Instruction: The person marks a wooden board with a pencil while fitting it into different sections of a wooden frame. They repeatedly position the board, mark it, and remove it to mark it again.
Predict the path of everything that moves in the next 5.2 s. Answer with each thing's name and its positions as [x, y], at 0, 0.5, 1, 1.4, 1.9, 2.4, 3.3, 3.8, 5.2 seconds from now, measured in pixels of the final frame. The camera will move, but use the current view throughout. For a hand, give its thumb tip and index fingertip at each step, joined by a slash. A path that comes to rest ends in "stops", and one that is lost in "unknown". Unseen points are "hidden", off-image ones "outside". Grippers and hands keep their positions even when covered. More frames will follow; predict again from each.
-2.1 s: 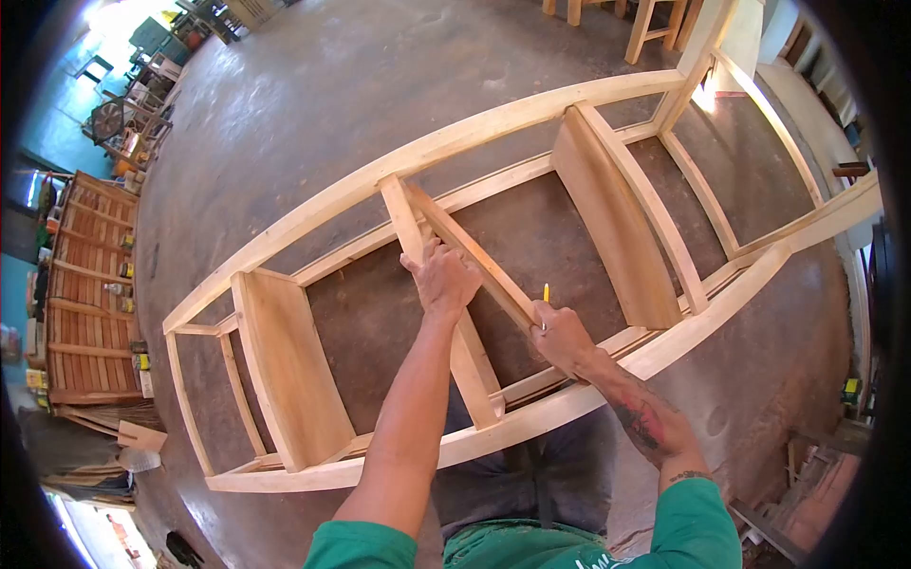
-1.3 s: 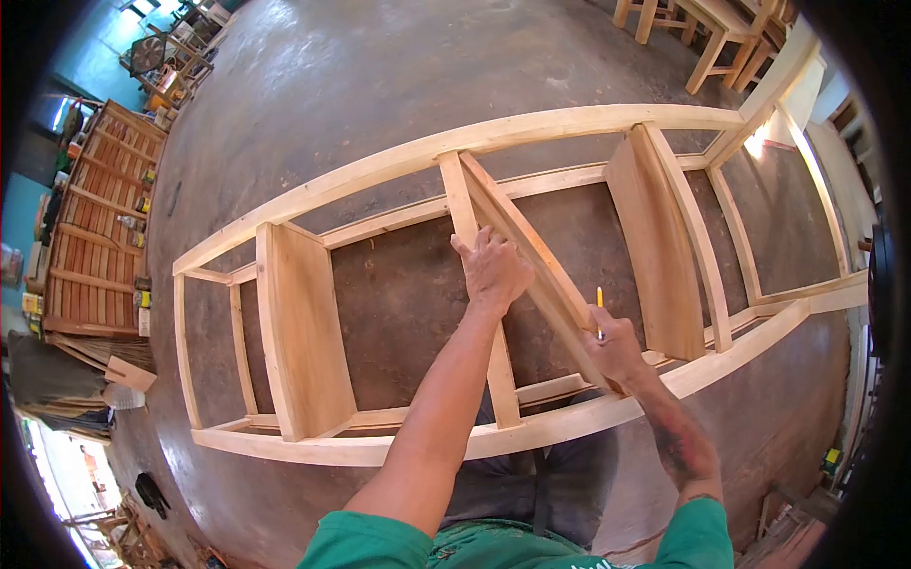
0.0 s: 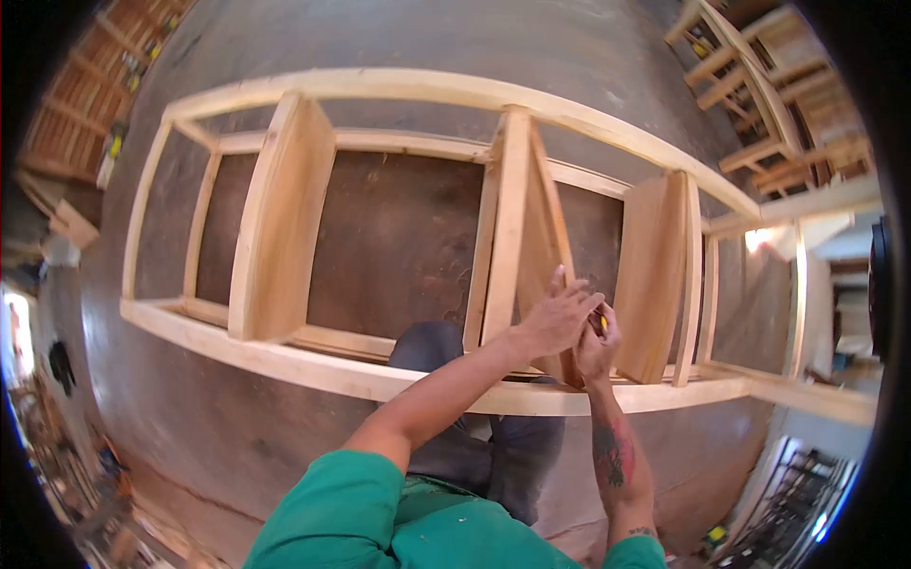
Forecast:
wooden shelf board: [547, 256] [522, 247] [531, 264] [536, 265] [539, 263] [524, 246] [542, 247] [544, 261] [548, 245]
yellow pencil: [602, 321] [540, 206] hidden hidden hidden [624, 296] [587, 354] hidden hidden
left hand: [585, 325]/[595, 301] [587, 332]/[586, 326] [595, 299]/[599, 269] [614, 299]/[610, 267] [595, 331]/[608, 312] [582, 333]/[585, 329] [590, 325]/[580, 316] [589, 328]/[576, 326] [582, 316]/[574, 255]
right hand: [585, 313]/[591, 298] [530, 211]/[537, 190] [475, 259]/[487, 260] [510, 254]/[521, 252] [488, 236]/[496, 236] [616, 302]/[625, 289] [567, 359]/[581, 365] [586, 363]/[584, 363] [575, 358]/[582, 359]

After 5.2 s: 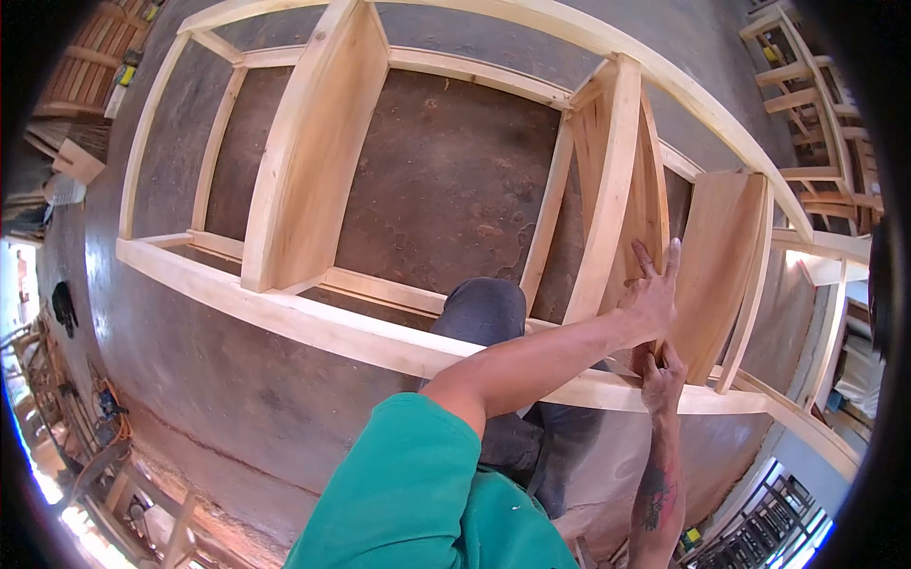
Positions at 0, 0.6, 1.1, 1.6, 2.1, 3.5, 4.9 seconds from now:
yellow pencil: hidden hidden [675, 290] [694, 297] [674, 296] [666, 292] hidden
left hand: [660, 306]/[664, 238] [672, 296]/[665, 254] [671, 267]/[641, 217] [676, 275]/[655, 219] [669, 272]/[644, 221] [655, 266]/[629, 208] [663, 270]/[635, 207]
right hand: [644, 350]/[649, 352] [652, 343]/[658, 334] [652, 289]/[657, 285] [668, 299]/[677, 288] [648, 293]/[655, 287] [635, 292]/[642, 286] [627, 337]/[631, 326]

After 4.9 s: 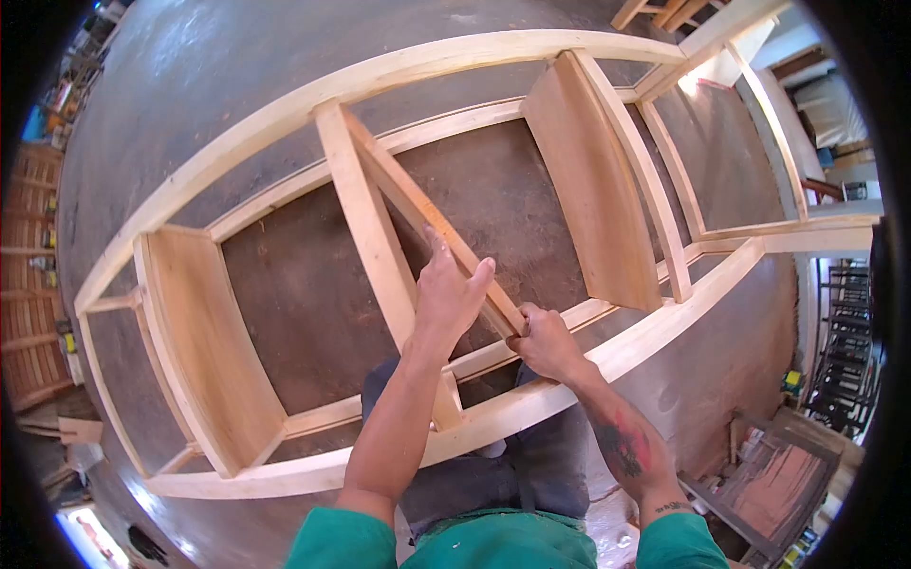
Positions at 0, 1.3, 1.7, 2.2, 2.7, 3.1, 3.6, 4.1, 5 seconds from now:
wooden shelf board: [427, 220] [431, 214] [438, 223] [432, 217] [425, 225] [411, 227] [414, 222] [427, 222] [440, 264]
left hand: [487, 264]/[420, 229] [495, 263]/[426, 222] [485, 255]/[420, 211] [493, 258]/[452, 207] [484, 254]/[430, 241] [482, 253]/[429, 235] [480, 254]/[429, 234] [479, 260]/[457, 239] [469, 251]/[426, 235]
right hand: [514, 340]/[518, 322] [508, 331]/[521, 316] [505, 330]/[514, 312] [502, 331]/[514, 319] [499, 329]/[508, 315] [500, 324]/[514, 318] [501, 326]/[512, 315] [498, 325]/[509, 311] [493, 333]/[506, 310]

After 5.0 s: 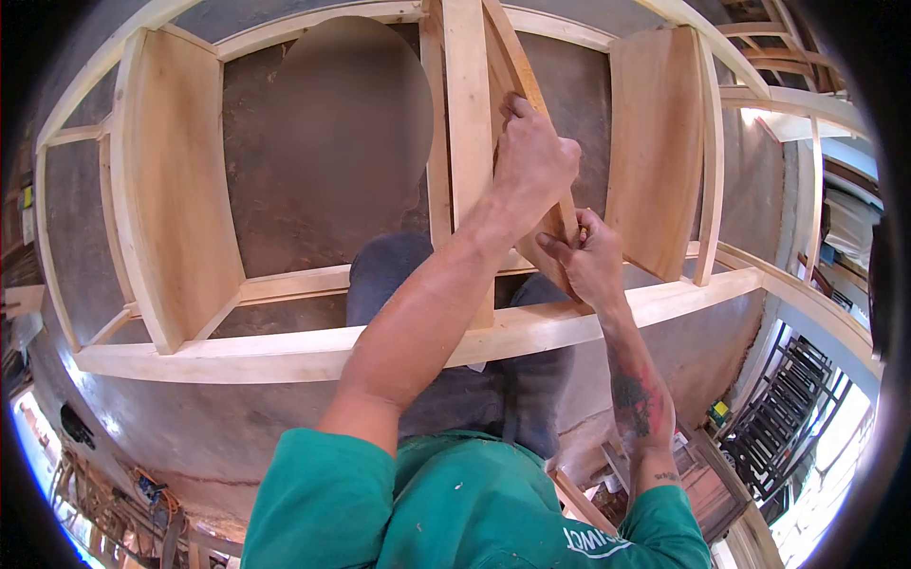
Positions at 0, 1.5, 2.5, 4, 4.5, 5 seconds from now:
wooden shelf board: [515, 142] [503, 87] [523, 77] [490, 49] [490, 52] [481, 57]
yellow pencil: hidden [577, 241] [640, 122] outside stops
left hand: [558, 142]/[511, 107] [513, 88]/[534, 87] [514, 82]/[528, 86] [522, 91]/[541, 93] [539, 96]/[546, 90] [534, 98]/[536, 94]
right hand: [544, 237]/[560, 218] [571, 259]/[568, 231] [637, 111]/[621, 111] outside stops

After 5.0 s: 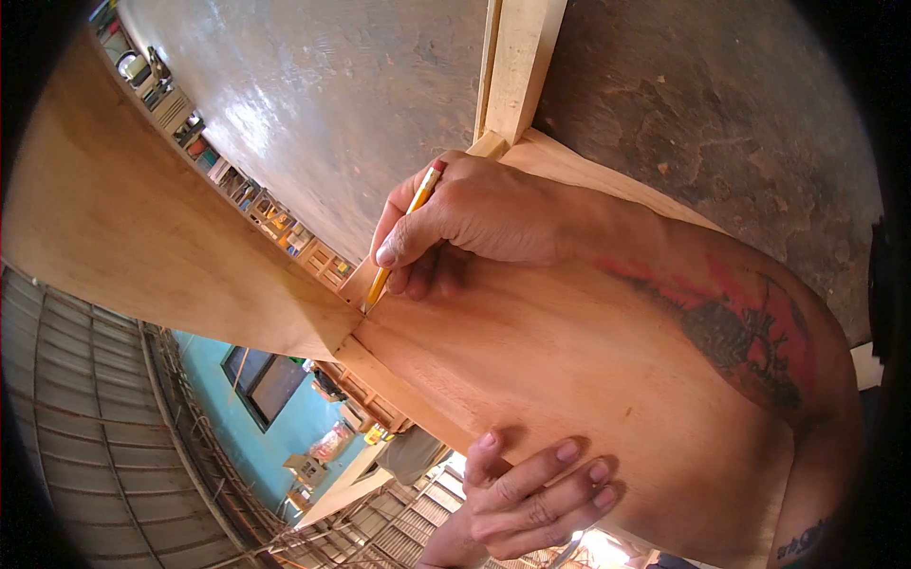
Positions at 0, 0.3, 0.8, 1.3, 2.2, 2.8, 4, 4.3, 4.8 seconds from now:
wooden shelf board: [569, 356] [571, 352] [564, 356] [571, 357] [601, 326] [599, 323] stops
yellow pencil: [403, 239] [407, 235] [406, 233] [408, 234] [564, 107] [557, 111] stops
left hand: [595, 500]/[598, 493] [590, 501]/[596, 492] [590, 498]/[593, 494] [592, 498]/[595, 497] [580, 475]/[587, 480] [581, 468]/[589, 480] [572, 495]/[592, 492] [575, 484]/[607, 485] [573, 482]/[604, 483]
right hand: [383, 253]/[391, 266] [375, 287]/[376, 296] [385, 257]/[387, 266] [393, 256]/[401, 277] [546, 104]/[548, 123] [541, 108]/[541, 128] stops

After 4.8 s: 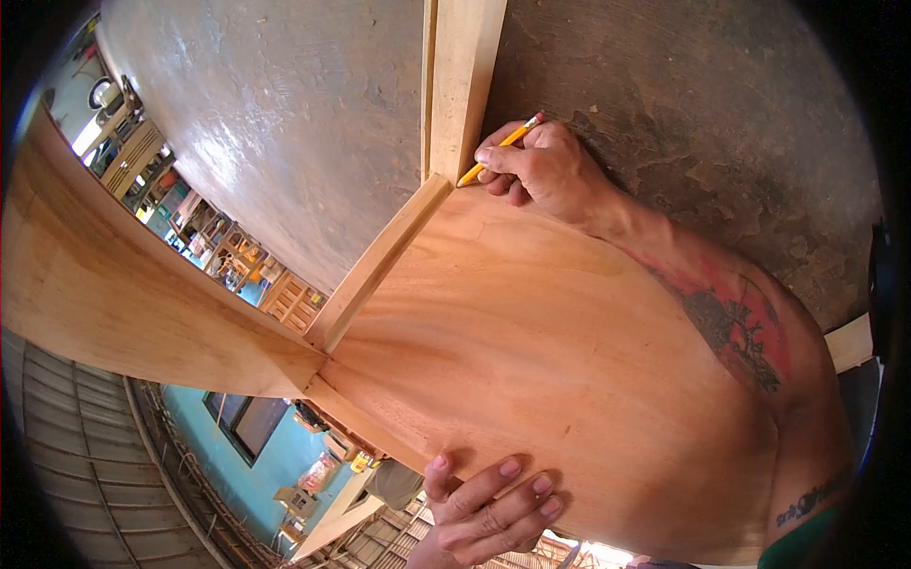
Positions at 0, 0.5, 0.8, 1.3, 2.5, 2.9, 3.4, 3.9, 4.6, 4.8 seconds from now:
wooden shelf board: [548, 349] [551, 348] [546, 358] [620, 411] [693, 363] [807, 326] outside [624, 566] outside outside
yellow pencil: [498, 151] [504, 152] [518, 154] [653, 261] hidden hidden hidden outside outside outside
left hand: [537, 498]/[564, 497] [530, 504]/[535, 508] [543, 492]/[559, 496] [545, 483]/[554, 488] [580, 487]/[596, 471] [577, 490]/[594, 474] [573, 489]/[591, 472] outside/[658, 564] outside/[536, 564] [555, 566]/[552, 558]
right hand: [482, 154]/[486, 167] [492, 151]/[489, 168] [501, 151]/[498, 163] [604, 257]/[625, 248] unknown

